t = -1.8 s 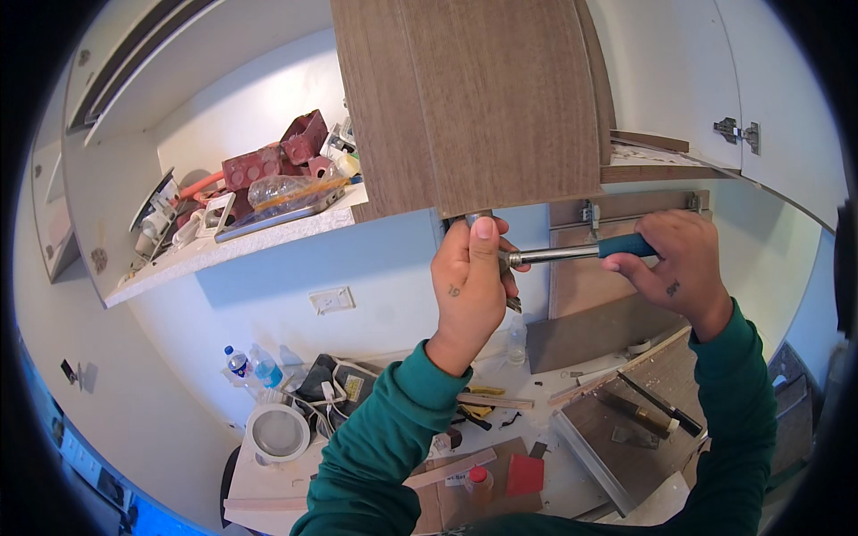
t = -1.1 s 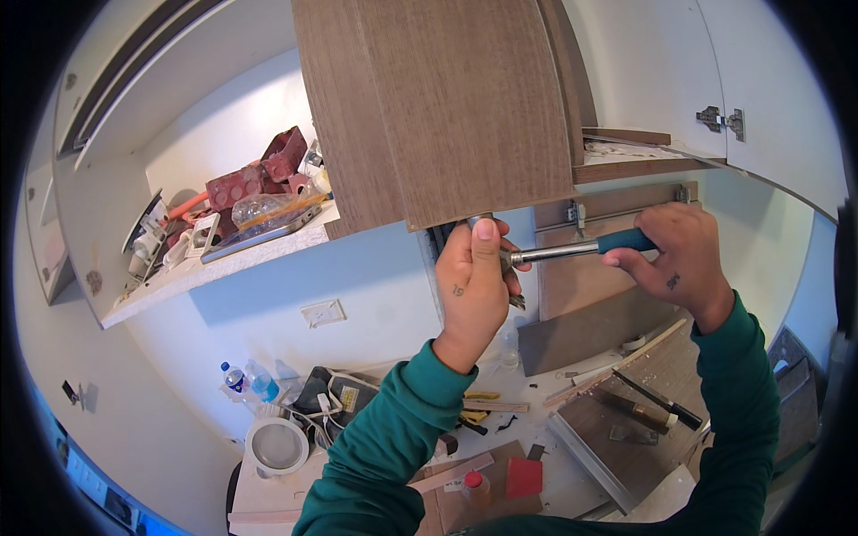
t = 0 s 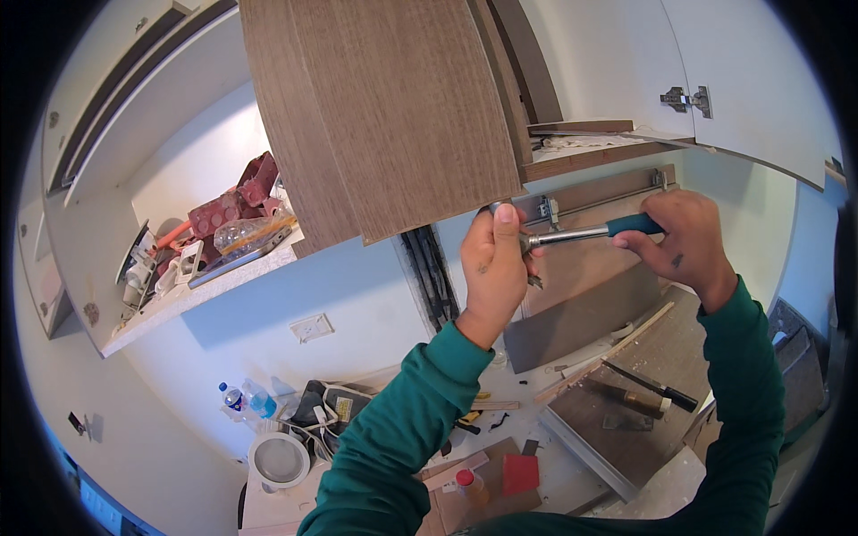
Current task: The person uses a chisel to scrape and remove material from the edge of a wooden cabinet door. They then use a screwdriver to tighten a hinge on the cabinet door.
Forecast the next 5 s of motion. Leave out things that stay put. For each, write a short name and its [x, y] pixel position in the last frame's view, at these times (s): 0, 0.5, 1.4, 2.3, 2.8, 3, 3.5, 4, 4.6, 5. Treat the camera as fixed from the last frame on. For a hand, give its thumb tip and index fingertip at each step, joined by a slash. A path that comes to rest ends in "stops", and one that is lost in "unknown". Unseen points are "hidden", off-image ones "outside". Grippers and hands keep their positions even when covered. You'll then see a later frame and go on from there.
claw hammer with teal grip: [590, 233] [633, 276] [600, 410] [599, 447] [609, 440] stops
left hand: [502, 205]/[523, 220] [519, 214]/[532, 223] [457, 316]/[458, 319] unknown
right hand: [617, 244]/[657, 228] [659, 295]/[691, 297] [618, 432]/[631, 440] [613, 460]/[628, 456] [625, 454]/[636, 444] [629, 451]/[639, 438] [605, 503]/[607, 500] outside outside outside

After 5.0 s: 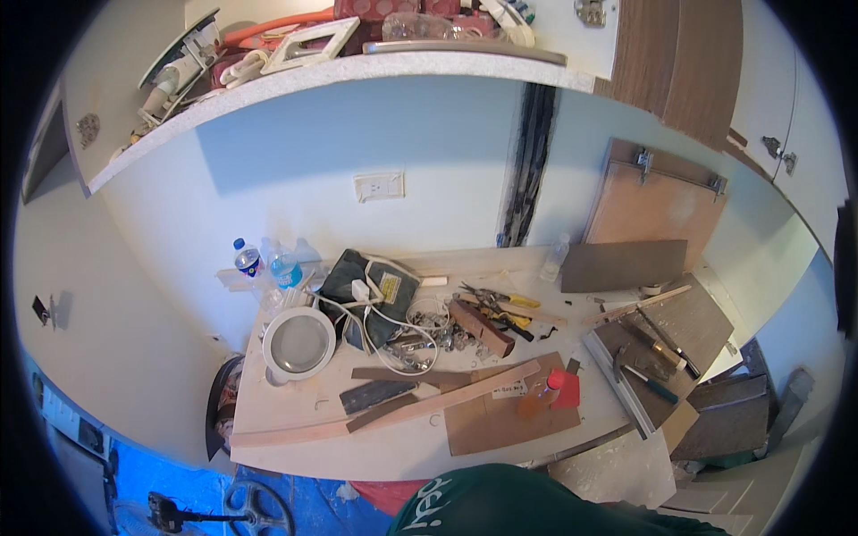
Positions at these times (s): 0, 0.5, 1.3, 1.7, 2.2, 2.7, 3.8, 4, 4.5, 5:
wide chisel with wooden handle: [652, 343] [652, 343] [652, 343] [652, 343] [637, 341] [675, 301] [704, 171] [703, 170] [703, 166] [700, 178]
left hand: [400, 489]/[409, 499] [406, 465]/[414, 474] [436, 450]/[439, 458] [463, 431]/[464, 439] [485, 415]/[486, 422] [495, 408]/[496, 413] [455, 443]/[457, 447] [439, 459]/[441, 463] [413, 492]/[415, 497] [598, 301]/[591, 286]
right hand: [566, 505]/[564, 505] [563, 504]/[565, 508] [580, 490]/[579, 493] [646, 354]/[652, 346] [644, 353]/[648, 346] [674, 322]/[681, 304] [718, 201]/[717, 165] [718, 201]/[717, 165] [723, 201]/[722, 163] [712, 206]/[717, 163]

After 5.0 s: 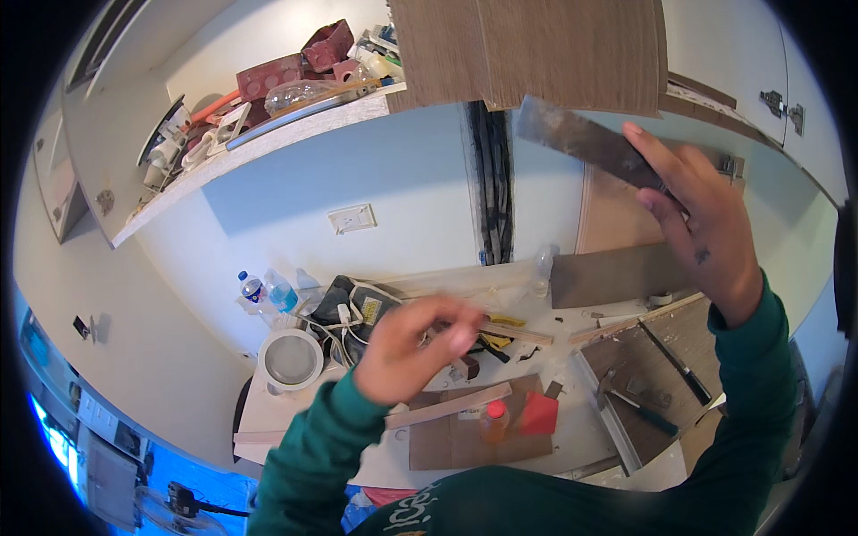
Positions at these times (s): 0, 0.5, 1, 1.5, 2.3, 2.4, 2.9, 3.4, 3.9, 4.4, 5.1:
wide chisel with wooden handle: [623, 161] [620, 184] [607, 195] [620, 202] [642, 175] [641, 174] [649, 173] [653, 167] [646, 164] [648, 167] [624, 158]
left hand: [464, 338]/[473, 318] [570, 146]/[597, 157] [545, 142]/[563, 146] [525, 135]/[576, 155] [574, 138]/[586, 152] [575, 137]/[587, 151] [579, 136]/[592, 158] [577, 132]/[586, 153] [568, 130]/[580, 139] [568, 131]/[575, 144] [556, 127]/[568, 143]
right hand: [652, 196]/[634, 132] [670, 251]/[680, 213] [658, 270]/[671, 247] [661, 269]/[672, 248] [680, 238]/[701, 223] [681, 238]/[701, 223] [686, 233]/[707, 225] [688, 227]/[707, 225] [682, 220]/[704, 217] [679, 221]/[703, 222] [675, 219]/[696, 219]

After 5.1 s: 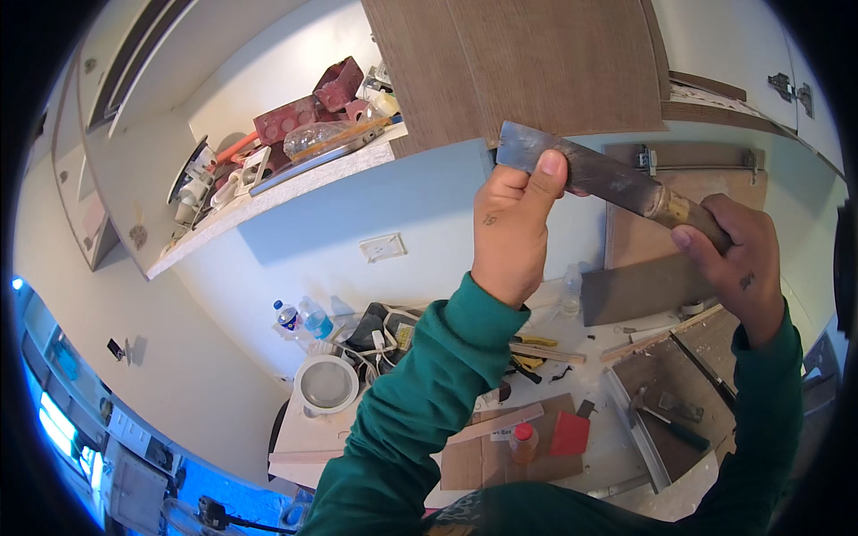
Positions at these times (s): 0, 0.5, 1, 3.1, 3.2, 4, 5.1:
wide chisel with wooden handle: [621, 185] [634, 188] [596, 186] [640, 190] [644, 191] [642, 191] [666, 323]
left hand: [556, 157]/[572, 170] [557, 151]/[576, 168] [522, 159]/[544, 168] [588, 158]/[606, 173] [588, 158]/[607, 173] [575, 152]/[595, 167] [481, 163]/[500, 130]
right hand: [686, 235]/[709, 232] [680, 233]/[705, 230] [655, 239]/[680, 231] [699, 238]/[720, 235] [698, 237]/[719, 234] [696, 238]/[718, 234] [682, 366]/[662, 378]

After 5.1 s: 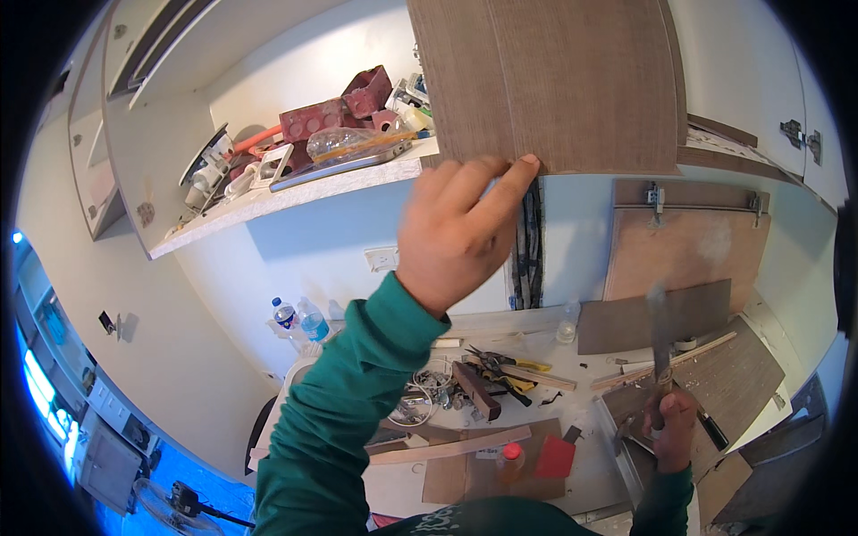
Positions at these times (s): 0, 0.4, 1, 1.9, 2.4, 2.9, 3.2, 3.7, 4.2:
wide chisel with wooden handle: [661, 356] [643, 364] [635, 372] [620, 374] [619, 378] [624, 377] [616, 365] [548, 321] [476, 268]
left hand: [507, 190]/[530, 160] [488, 182]/[520, 172] [507, 199]/[520, 178] [492, 190]/[494, 170] [457, 181]/[457, 181] [463, 376]/[490, 354] [527, 437]/[541, 377] [493, 397]/[483, 354] [424, 341]/[406, 307]
right hand: [673, 398]/[652, 408] [659, 407]/[637, 421] [648, 411]/[625, 425] [639, 413]/[614, 426] [638, 415]/[614, 429] [629, 428]/[596, 419] [579, 418]/[573, 396] [568, 331]/[545, 304] [538, 219]/[503, 227]

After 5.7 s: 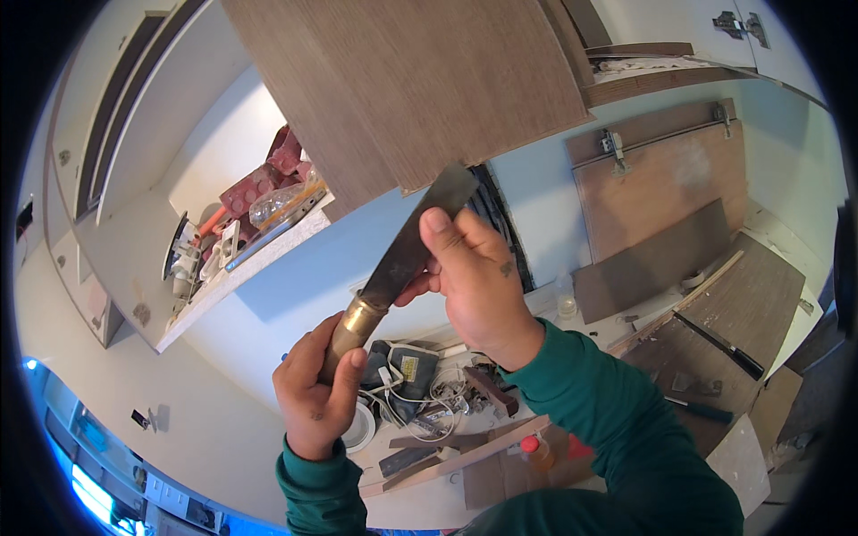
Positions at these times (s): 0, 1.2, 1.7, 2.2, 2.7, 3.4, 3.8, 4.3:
wide chisel with wooden handle: [394, 271] [434, 253] [420, 252] [458, 261] [414, 275] [405, 270] [418, 262] [416, 259]
left hand: [361, 349]/[342, 317] [401, 330]/[382, 298] [388, 336]/[367, 299] [426, 345]/[402, 310] [392, 358]/[366, 326] [380, 350]/[356, 318] [383, 345]/[362, 312] [381, 344]/[360, 310]
right hand: [437, 208]/[407, 233] [482, 190]/[452, 214] [468, 190]/[436, 211] [502, 196]/[473, 220] [455, 207]/[427, 234] [453, 203]/[423, 229] [463, 194]/[431, 218] [463, 194]/[431, 220]

